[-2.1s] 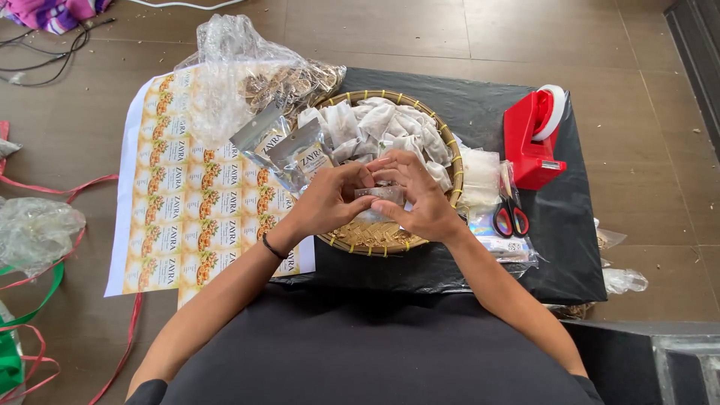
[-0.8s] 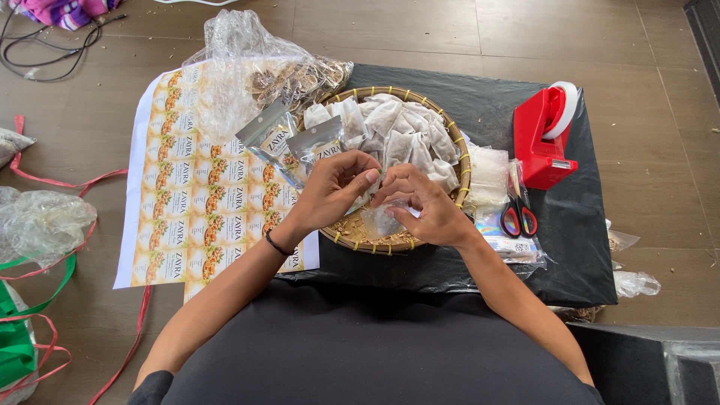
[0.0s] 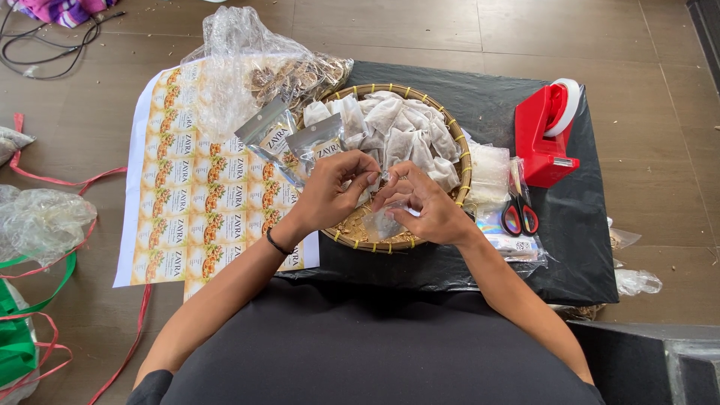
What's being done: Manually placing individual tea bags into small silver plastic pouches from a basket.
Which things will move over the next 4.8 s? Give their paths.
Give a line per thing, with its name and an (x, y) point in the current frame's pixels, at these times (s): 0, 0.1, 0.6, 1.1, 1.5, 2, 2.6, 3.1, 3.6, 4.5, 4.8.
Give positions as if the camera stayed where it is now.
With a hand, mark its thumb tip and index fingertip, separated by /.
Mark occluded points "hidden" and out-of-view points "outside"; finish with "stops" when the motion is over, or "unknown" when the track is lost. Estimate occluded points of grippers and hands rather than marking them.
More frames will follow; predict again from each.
small clear pouch with tea bag: (381, 218) (381, 218) (384, 218) (391, 212) (392, 211) (393, 212) (396, 207) (395, 204) (392, 202) (385, 208) (384, 208)
thin white adhesive backing strip: (385, 175) (385, 175) (388, 172) (398, 166) (399, 165) (399, 165) hidden hidden hidden hidden hidden
left hand: (377, 174)/(380, 177) (376, 176)/(377, 181) (373, 175)/(374, 180) (370, 185)/(372, 184) (372, 192)/(374, 190) (365, 188)/(375, 192) (390, 204)/(385, 197) (382, 192)/(378, 196) (377, 188)/(377, 194) (375, 196)/(374, 203) (375, 195)/(374, 204)
right hand: (388, 211)/(389, 186) (389, 211)/(390, 187) (392, 209)/(395, 185) (398, 202)/(404, 180) (401, 201)/(408, 178) (400, 200)/(407, 177) (402, 196)/(413, 169) (402, 194)/(419, 166) (401, 195)/(422, 165) (402, 205)/(407, 213) (397, 209)/(404, 219)

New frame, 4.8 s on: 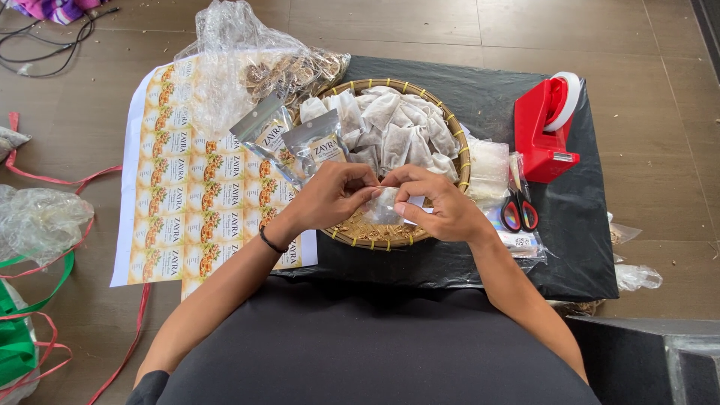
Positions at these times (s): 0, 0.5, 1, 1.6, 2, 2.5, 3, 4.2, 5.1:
left hand: (374, 192)/(374, 200) (377, 192)/(377, 197) (374, 191)/(383, 193) (372, 192)/(380, 198) (371, 197)/(380, 201) (362, 200)/(377, 206) (373, 209)/(378, 208) (370, 200)/(369, 203) (369, 195)/(366, 198)
right hand: (397, 205)/(403, 216) (395, 201)/(404, 212) (396, 200)/(401, 210) (393, 208)/(399, 215) (394, 203)/(400, 212) (394, 201)/(400, 214) (395, 201)/(401, 215) (400, 201)/(403, 207) (402, 198)/(400, 201)

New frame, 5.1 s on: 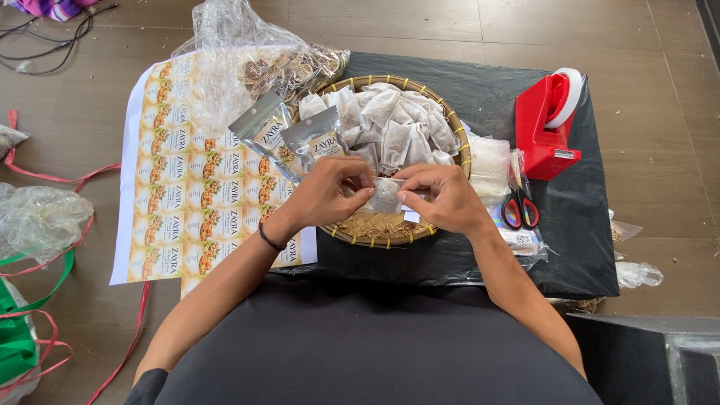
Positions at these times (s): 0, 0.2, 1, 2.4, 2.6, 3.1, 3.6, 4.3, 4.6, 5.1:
right hand: (402, 196)/(400, 198) (402, 194)/(399, 198) (398, 192)/(396, 198) (402, 192)/(407, 202) (402, 192)/(407, 202) (402, 193)/(405, 203) (402, 194)/(405, 204) (402, 196)/(404, 204) (400, 193)/(403, 201) (399, 190)/(413, 180)

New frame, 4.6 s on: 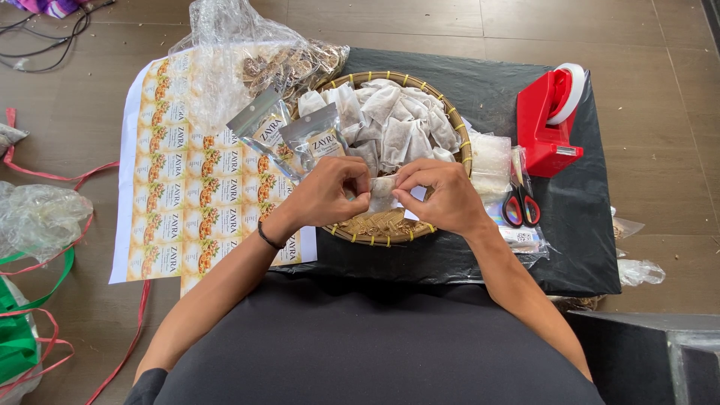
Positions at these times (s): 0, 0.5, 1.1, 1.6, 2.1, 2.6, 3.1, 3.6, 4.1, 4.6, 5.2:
small clear pouch with tea bag: (381, 192) (386, 188) (387, 190) (391, 188) (384, 187) (384, 185) (383, 184) (388, 187) (390, 185) (384, 185) (361, 195)
left hand: (369, 199)/(360, 204) (370, 194)/(363, 201) (369, 188)/(369, 175) (375, 193)/(373, 187) (370, 188)/(365, 191) (376, 189)/(364, 195) (375, 186)/(361, 194) (373, 188)/(360, 198) (375, 192)/(367, 190) (368, 186)/(367, 179) (359, 194)/(369, 179)
right hand: (399, 191)/(402, 199) (398, 187)/(413, 178) (405, 190)/(404, 177) (409, 190)/(410, 174) (416, 189)/(408, 166) (414, 181)/(411, 164) (406, 179)/(404, 178) (402, 186)/(406, 188) (405, 183)/(412, 188) (402, 184)/(405, 188) (390, 206)/(383, 201)

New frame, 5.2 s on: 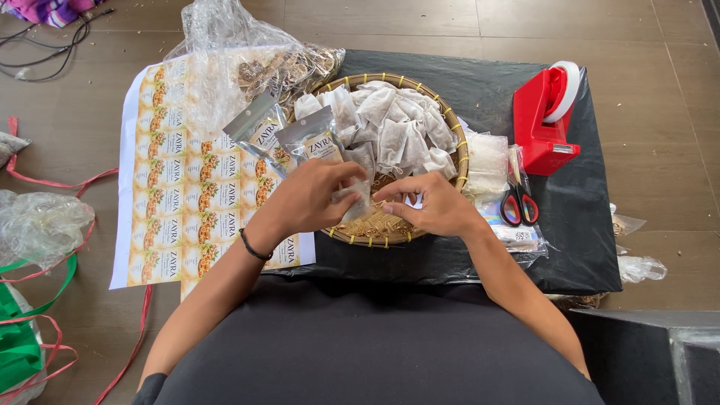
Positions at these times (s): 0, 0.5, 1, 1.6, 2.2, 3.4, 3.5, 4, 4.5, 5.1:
small empty translucent pouch: hidden hidden hidden (487, 158) (498, 153) (501, 167) (500, 167) (507, 169) (468, 153) (362, 192)
left hand: (354, 196)/(364, 182) (354, 195)/(355, 174) (353, 199)/(346, 171) (366, 202)/(369, 171) (363, 201)/(370, 173) (362, 200)/(369, 173) (363, 200)/(368, 173) (364, 200)/(370, 174) (368, 191)/(381, 160) (358, 200)/(364, 154)
right hand: (386, 208)/(378, 203) (406, 193)/(396, 182) (481, 162)/(471, 149) (484, 166)/(485, 155) (490, 159)/(505, 144) (487, 171)/(480, 168) (491, 175)/(486, 173) (493, 171)/(489, 167) (458, 154)/(451, 153) (389, 192)/(377, 182)

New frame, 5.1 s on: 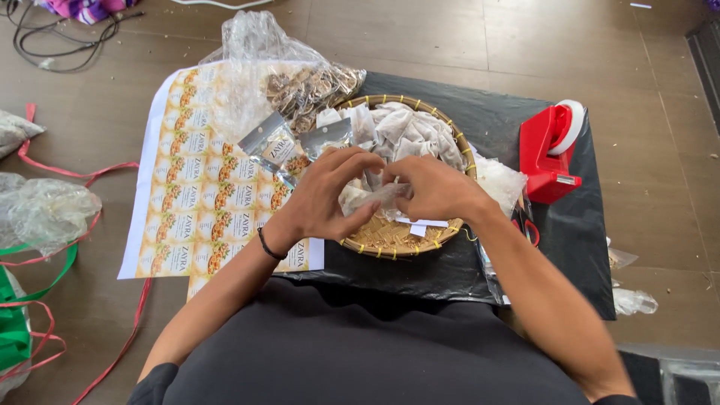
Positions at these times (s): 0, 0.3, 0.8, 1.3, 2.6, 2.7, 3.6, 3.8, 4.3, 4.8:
small empty translucent pouch: (380, 198) (383, 176) (381, 189) (371, 196) (385, 164) (393, 166) (390, 180) (390, 181) (389, 184) (384, 184)
left hand: (378, 205)/(388, 162) (367, 169)/(368, 173) (375, 174)/(372, 137) (372, 173)/(374, 155) (382, 194)/(397, 187) (381, 195)/(396, 188) (380, 193)/(392, 197) (380, 195)/(389, 198) (381, 196)/(390, 195) (382, 192)/(389, 190)
right hand: (404, 201)/(392, 191) (404, 183)/(399, 167) (404, 180)/(398, 175) (404, 183)/(397, 180) (404, 191)/(395, 188) (401, 193)/(395, 190) (400, 195)/(394, 198) (399, 194)/(394, 199) (399, 198)/(396, 205) (401, 204)/(400, 208)

